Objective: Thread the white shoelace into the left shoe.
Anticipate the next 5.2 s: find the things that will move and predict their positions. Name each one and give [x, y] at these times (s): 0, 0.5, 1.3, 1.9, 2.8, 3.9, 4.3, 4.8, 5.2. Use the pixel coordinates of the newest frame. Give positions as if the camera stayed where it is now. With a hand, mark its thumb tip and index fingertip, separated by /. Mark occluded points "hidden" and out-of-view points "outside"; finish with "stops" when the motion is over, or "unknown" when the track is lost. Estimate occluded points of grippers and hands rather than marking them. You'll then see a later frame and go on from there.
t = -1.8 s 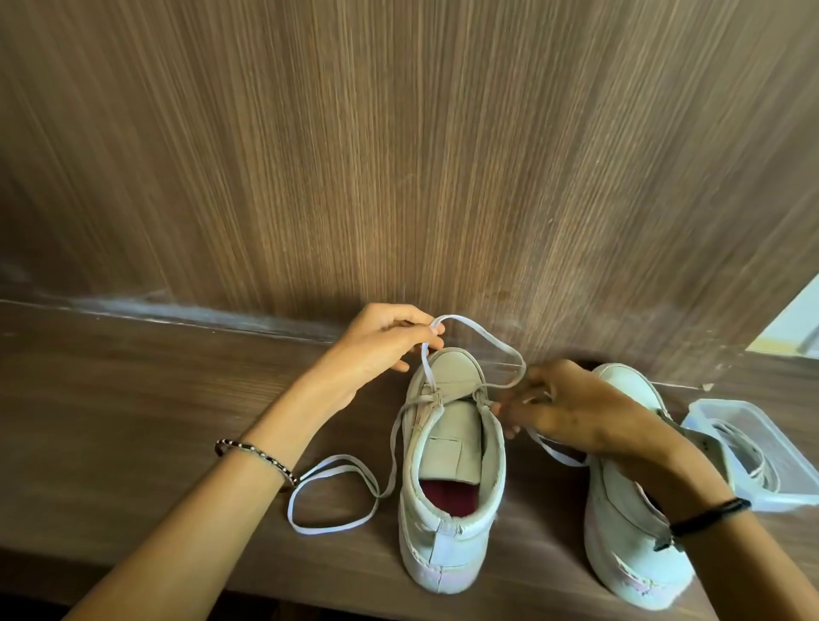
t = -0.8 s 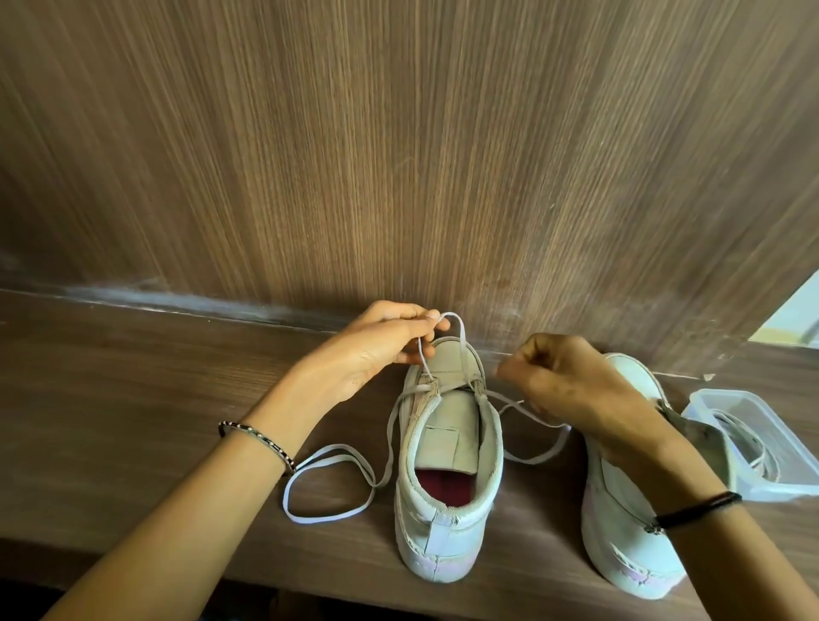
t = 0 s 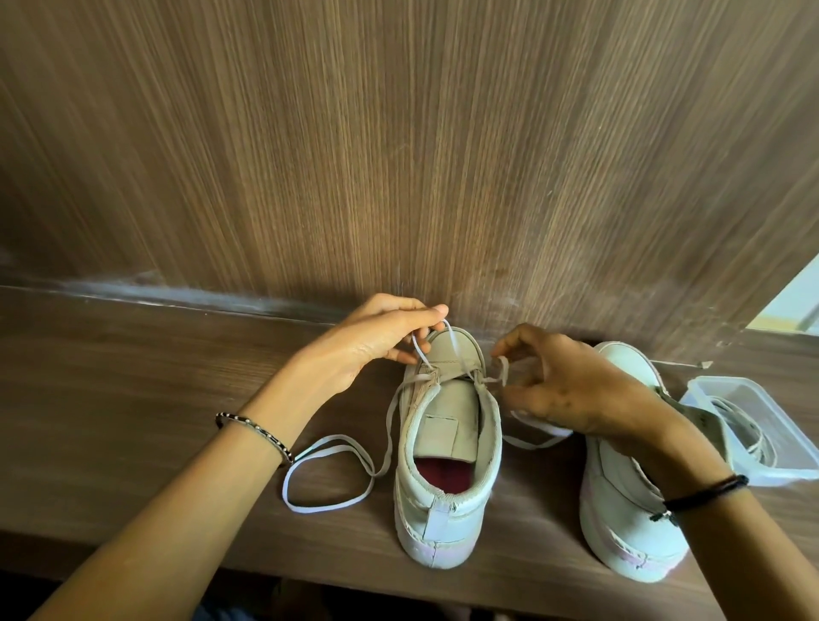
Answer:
white shoelace: [452, 373] [455, 373] [461, 372] [470, 374] [450, 375] [467, 374] stops
left hand: [445, 309]/[439, 335] [457, 337]/[465, 345] [469, 373]/[474, 373] [470, 367]/[436, 386] [396, 376]/[422, 365] [451, 380]/[437, 382] [444, 365]/[436, 376] [432, 348]/[433, 368] [435, 348]/[435, 369]
right hand: [482, 400]/[491, 369] [484, 382]/[476, 375] [491, 380]/[484, 387] [483, 372]/[486, 391] [479, 376]/[488, 396] [501, 360]/[513, 394] [483, 376]/[493, 398] [495, 382]/[502, 393] [492, 376]/[494, 389]

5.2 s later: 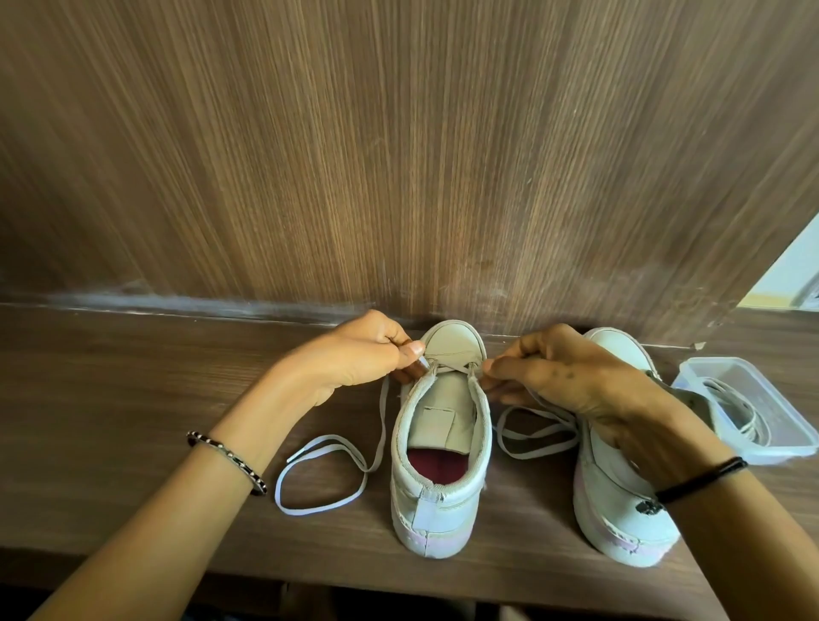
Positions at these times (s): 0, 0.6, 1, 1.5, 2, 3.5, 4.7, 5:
left hand: [423, 344]/[424, 364] [437, 319]/[445, 315] [478, 282]/[482, 320] [440, 279]/[428, 297] [493, 279]/[462, 333] [509, 291]/[505, 318] [419, 298]/[421, 308] [455, 391]/[397, 395]
right hand: [480, 369]/[482, 382] [470, 332]/[496, 367] [482, 277]/[490, 318] [530, 258]/[541, 297] [497, 281]/[507, 328] [511, 278]/[518, 326] [515, 257]/[502, 259] [502, 280]/[507, 270]

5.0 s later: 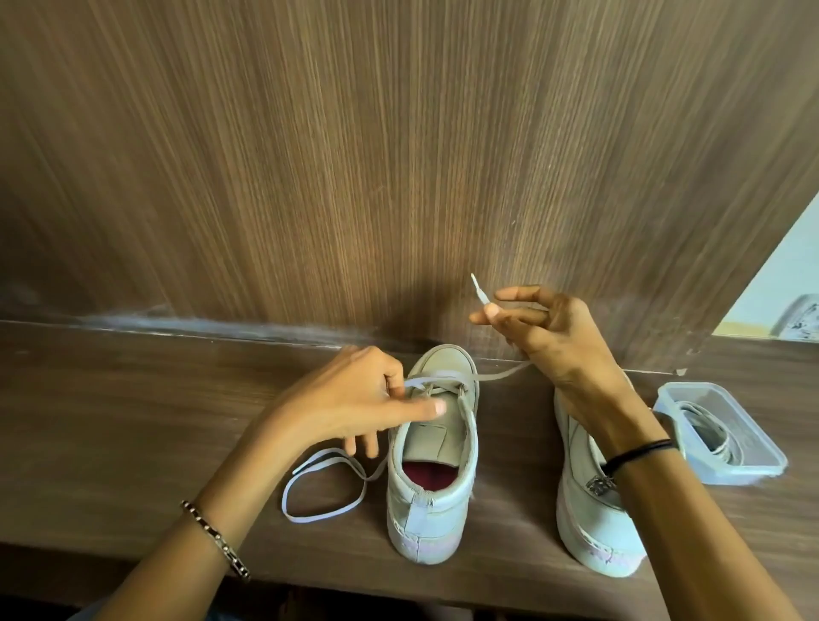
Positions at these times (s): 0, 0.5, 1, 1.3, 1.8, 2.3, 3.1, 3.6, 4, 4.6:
white shoelace: [445, 380] [447, 385] [424, 384] [421, 385] [414, 379] [418, 386] [425, 384] [403, 386] [404, 385] [422, 388]
white sneaker with red insole: [433, 452] [432, 454] [433, 451] [433, 453] [434, 453] [432, 454] [401, 449] [401, 449] [408, 448] [432, 450]
left hand: [445, 407]/[393, 410] [412, 397]/[407, 409] [403, 395]/[413, 400] [408, 397]/[416, 402] [402, 376]/[414, 386] [359, 364]/[366, 358] [386, 394]/[394, 392] [351, 332]/[361, 343] [292, 283]/[296, 286] [401, 384]/[399, 383]
right hand: [488, 308]/[494, 299] [433, 361]/[433, 370] [440, 382]/[433, 391] [436, 382]/[432, 397] [422, 386]/[419, 402] [429, 410]/[425, 398] [465, 319]/[449, 307] [427, 357]/[466, 373] [439, 418]/[467, 439] [456, 399]/[478, 433]

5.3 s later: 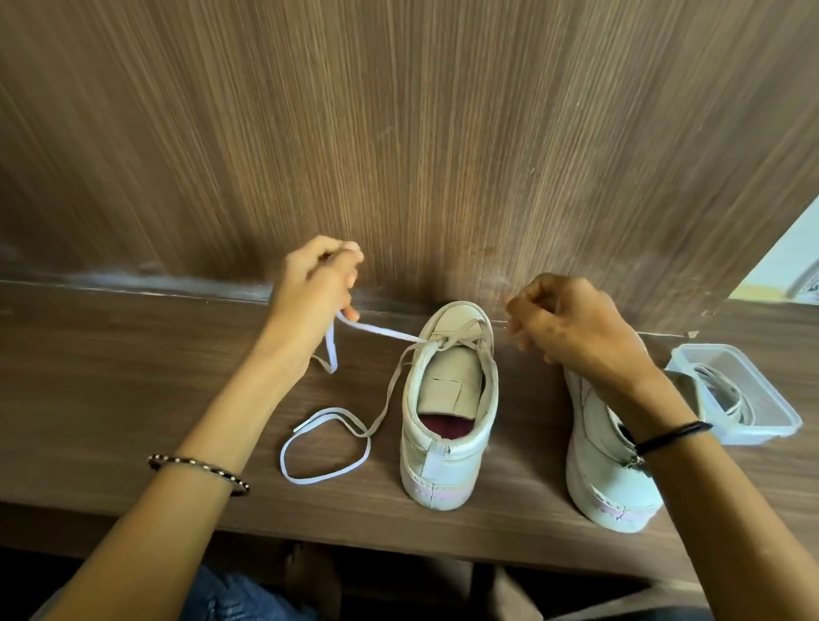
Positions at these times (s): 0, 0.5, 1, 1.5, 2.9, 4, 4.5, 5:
left hand: [351, 251]/[363, 264] [412, 348]/[442, 339] [402, 344]/[416, 352] [398, 324]/[397, 343] [415, 326]/[418, 339] [392, 356]/[411, 359] [416, 258]/[411, 300] [427, 261]/[428, 301]
right hand: [509, 298]/[512, 317] [500, 344]/[483, 327] [485, 345]/[478, 330] [487, 350]/[479, 336] [506, 334]/[484, 342] [474, 324]/[459, 321] [412, 309]/[409, 304] [432, 260]/[427, 310]

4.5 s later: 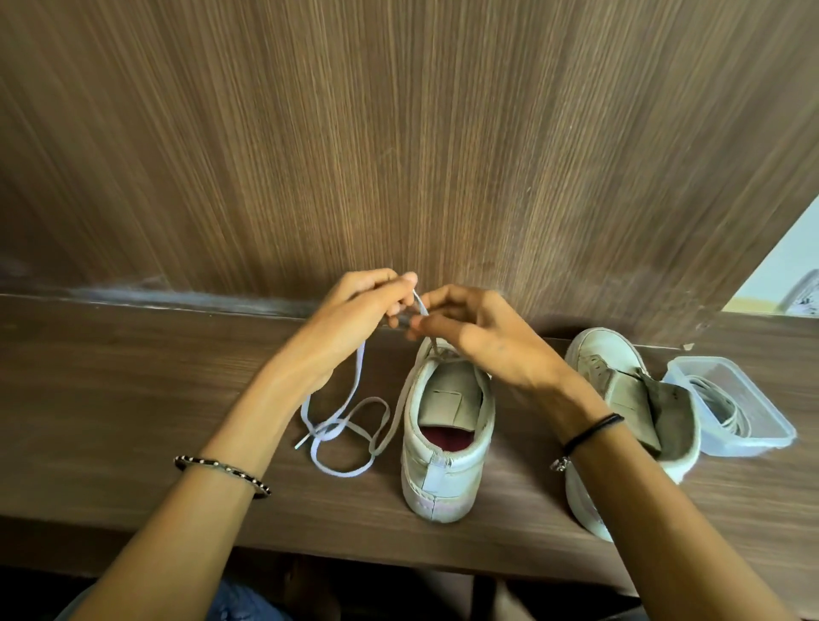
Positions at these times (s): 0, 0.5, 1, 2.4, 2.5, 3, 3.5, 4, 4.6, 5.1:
white shoelace: [439, 350] [453, 350] [452, 345] [448, 339] [449, 339] [438, 325] [475, 352] [479, 356] [474, 359] [470, 356]
left hand: [416, 273]/[412, 314] [427, 276]/[429, 315] [402, 278]/[406, 313] [369, 240]/[372, 274] [369, 236]/[367, 262] [445, 278]/[454, 312] [466, 354]/[472, 357] [482, 377]/[479, 368] [493, 367]/[489, 357] [457, 375]/[471, 347]
right hand: [413, 323]/[410, 317] [433, 275]/[428, 323] [449, 263]/[444, 294] [474, 283]/[472, 298] [469, 290]/[467, 306] [460, 361]/[483, 379] [495, 369]/[488, 377] [493, 367]/[485, 376] [495, 368]/[483, 376] [506, 337]/[518, 365]

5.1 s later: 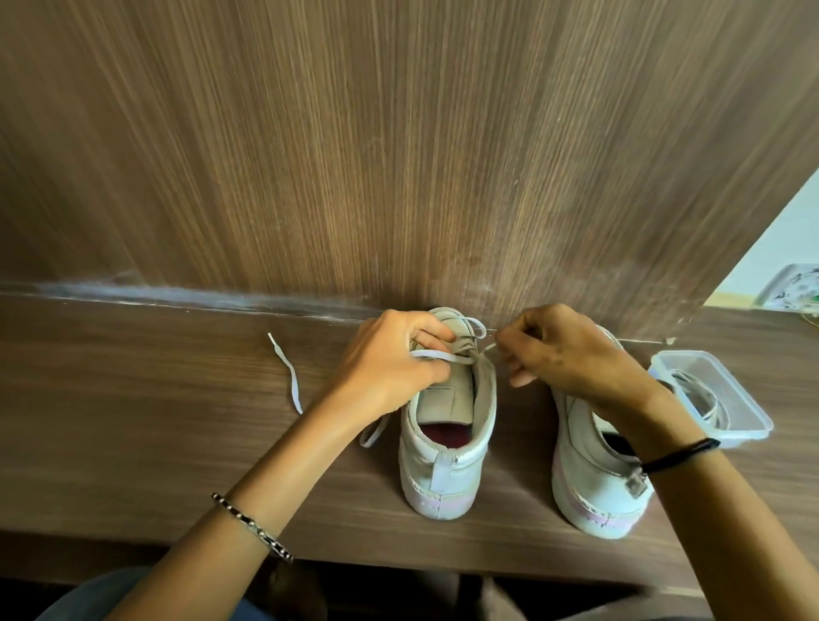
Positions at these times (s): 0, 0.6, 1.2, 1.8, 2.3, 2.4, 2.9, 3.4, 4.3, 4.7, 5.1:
left hand: [443, 372]/[458, 344] [457, 384]/[431, 336] [464, 386]/[411, 321] [426, 356]/[432, 319] [433, 352]/[436, 323] [432, 350]/[438, 324] [435, 347]/[460, 339] [460, 355]/[468, 347] [478, 346]/[455, 379] [427, 320]/[440, 331] [458, 350]/[454, 356]
right hand: [493, 333]/[505, 362] [544, 293]/[541, 319] [650, 219]/[670, 242] [486, 354]/[477, 358] [559, 275]/[539, 290] [533, 290]/[518, 316] [488, 360]/[473, 342] [483, 351]/[477, 352] [472, 345]/[474, 370] [474, 358]/[474, 365] [499, 330]/[502, 354]

